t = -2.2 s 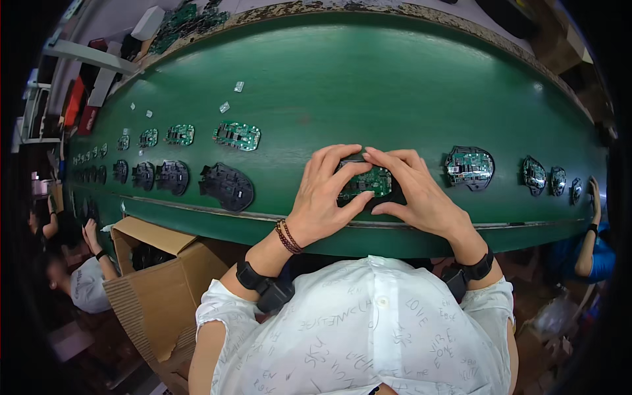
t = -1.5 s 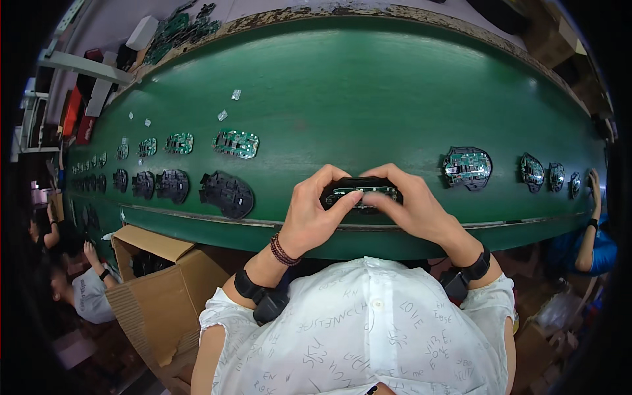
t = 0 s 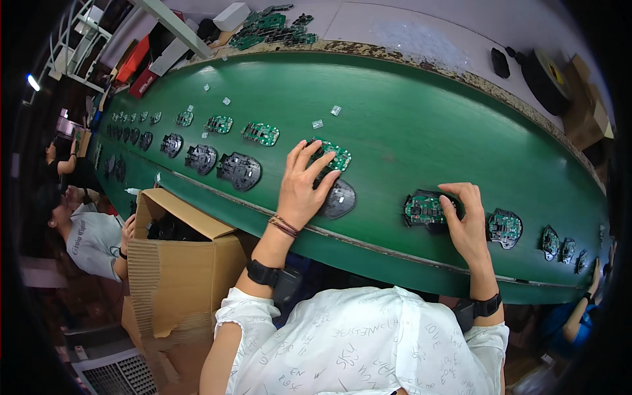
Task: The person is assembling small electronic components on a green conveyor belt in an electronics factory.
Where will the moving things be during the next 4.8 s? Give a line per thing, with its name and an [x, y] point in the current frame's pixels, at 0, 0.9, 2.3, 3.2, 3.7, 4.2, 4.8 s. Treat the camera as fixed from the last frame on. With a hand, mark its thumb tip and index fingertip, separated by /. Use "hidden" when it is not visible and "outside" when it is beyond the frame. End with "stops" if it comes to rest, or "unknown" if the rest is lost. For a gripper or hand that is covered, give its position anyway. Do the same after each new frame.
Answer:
black mouse base: [336, 197] [336, 197] [336, 197] [336, 197] [344, 190] [327, 190] [326, 188]
green circuit board: [334, 155] [361, 150] [428, 164] [429, 164] [432, 163] [344, 193] [347, 194]
small clear plastic lens: [317, 124] [326, 129] [358, 186] [360, 198] [360, 199] hidden hidden
left hand: [334, 173]/[334, 152] [323, 130]/[319, 127] [354, 185]/[354, 181] [354, 202]/[354, 195] [341, 204]/[340, 176] [334, 219]/[337, 172] [337, 220]/[340, 174]
right hand: [444, 198]/[444, 187] [367, 160]/[366, 136] [431, 174]/[436, 152] [431, 175]/[437, 150] [436, 181]/[443, 152] [368, 215]/[363, 181] [368, 218]/[363, 183]

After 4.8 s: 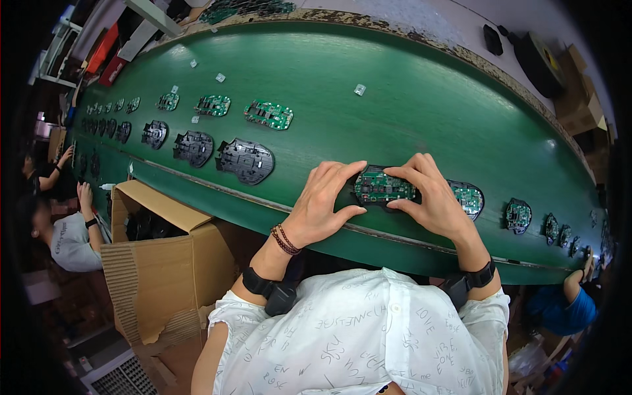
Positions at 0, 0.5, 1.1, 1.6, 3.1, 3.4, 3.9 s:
left hand: [360, 210]/[364, 161] [375, 202]/[378, 165] [381, 199]/[388, 168] [383, 197]/[390, 170] [387, 198]/[393, 170] [387, 198]/[393, 171] [381, 185]/[377, 158]
right hand: [393, 206]/[387, 170] [392, 206]/[390, 163] [398, 215]/[398, 158] [394, 210]/[399, 154] [399, 189]/[395, 155] [402, 202]/[398, 156] [397, 207]/[401, 152]

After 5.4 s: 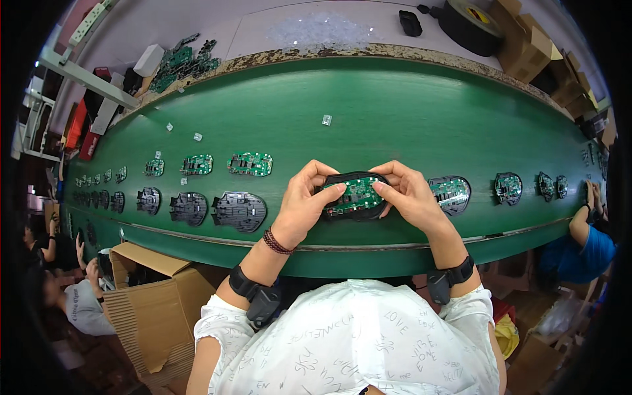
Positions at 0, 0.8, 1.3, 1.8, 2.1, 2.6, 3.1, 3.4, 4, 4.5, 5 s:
black mouse base: [239, 210] [239, 210] [239, 210] [239, 210] [239, 210] [228, 212] [235, 211] [242, 210] [251, 209] [261, 207] [264, 206]
green circuit board: [250, 164] [250, 164] [250, 164] [250, 164] [250, 164] [254, 162] [263, 183] [250, 207] [259, 207] [265, 205] [267, 203]
small clear plastic lens: [327, 119] [331, 120] [283, 150] [251, 209] [254, 211] [253, 210] hidden hidden hidden hidden hidden
left hand: [341, 185]/[337, 176] [327, 119]/[324, 117] [279, 151]/[276, 147] [250, 213]/[247, 208] [252, 213]/[249, 207] [239, 228]/[229, 188] [253, 227]/[240, 185] [261, 232]/[245, 183] [266, 233]/[251, 187] [283, 222]/[279, 193] [285, 221]/[282, 194]
right hand: [373, 182]/[366, 173] [401, 155]/[397, 146] [411, 153]/[408, 142] [406, 150]/[403, 139] [371, 148]/[366, 136] [276, 172]/[270, 144] [297, 194]/[290, 162] [293, 220]/[276, 190] [299, 220]/[282, 190] [300, 226]/[274, 177] [305, 229]/[279, 176]

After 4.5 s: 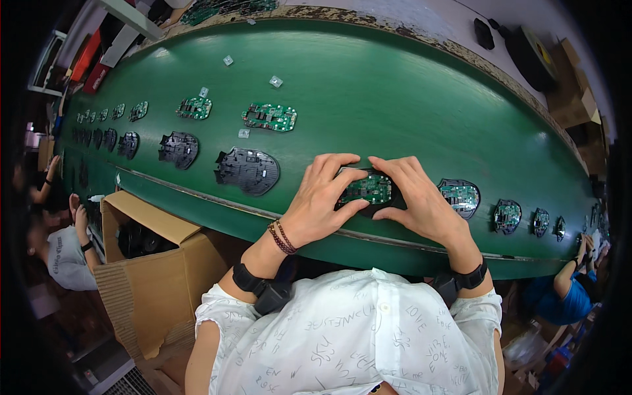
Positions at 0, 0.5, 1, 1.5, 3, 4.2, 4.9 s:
green circuit board: [269, 117] [269, 117] [269, 117] [269, 117] [269, 117] [297, 123] [359, 122]
small clear plastic lens: [251, 21] [251, 21] [251, 21] [251, 21] [251, 21] hidden [283, 22]
left hand: [360, 205]/[364, 172] [363, 204]/[368, 174] [362, 198]/[362, 162] [354, 188]/[347, 177] [280, 78]/[278, 74] [254, 27]/[250, 28] [282, 27]/[277, 24]
right hand: [379, 213]/[372, 156] [381, 216]/[377, 156] [381, 213]/[377, 155] [371, 192]/[371, 172] [402, 157]/[400, 150] [312, 138]/[305, 100] [365, 140]/[366, 105]

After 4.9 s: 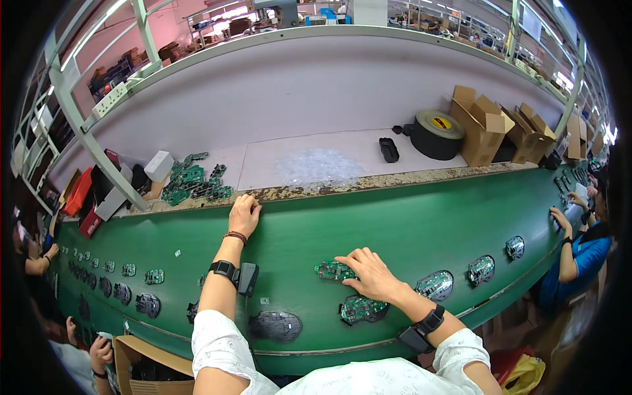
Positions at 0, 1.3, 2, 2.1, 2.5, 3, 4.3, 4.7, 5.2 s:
green circuit board: [336, 271] hidden hidden [346, 267] [348, 266] [350, 264] [286, 322] [285, 321] [292, 321]
small clear plastic lens: [257, 201] [281, 324] [288, 323] [287, 323] [287, 323] [286, 322] hidden hidden hidden
left hand: [257, 206]/[253, 204] [280, 326]/[279, 322] [288, 327]/[287, 321] [287, 327]/[286, 320] [286, 327]/[285, 322] [285, 328]/[282, 315] [281, 341]/[266, 306] [284, 338]/[274, 307] [294, 333]/[292, 309]

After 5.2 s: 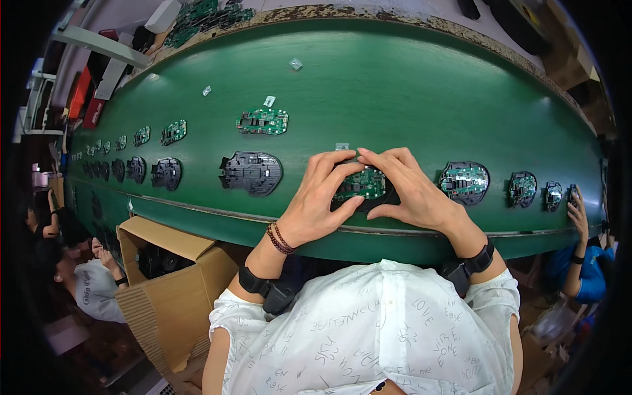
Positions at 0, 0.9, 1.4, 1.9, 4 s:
black mouse base: [361, 188] [352, 190] [354, 185] [351, 180] [375, 181]
green circuit board: [361, 184] [354, 190] [355, 185] [351, 183] [375, 178]
small clear plastic lens: [342, 147] [342, 147] [342, 147] [342, 147] [252, 163]
left hand: [358, 199]/[361, 165] [340, 186]/[331, 171] [340, 174]/[334, 168] [333, 177]/[328, 167] [254, 165]/[252, 160]
right hand: [372, 214]/[361, 148] [366, 214]/[354, 148] [376, 157]/[365, 167] [370, 169]/[365, 163] [350, 150]/[349, 127]

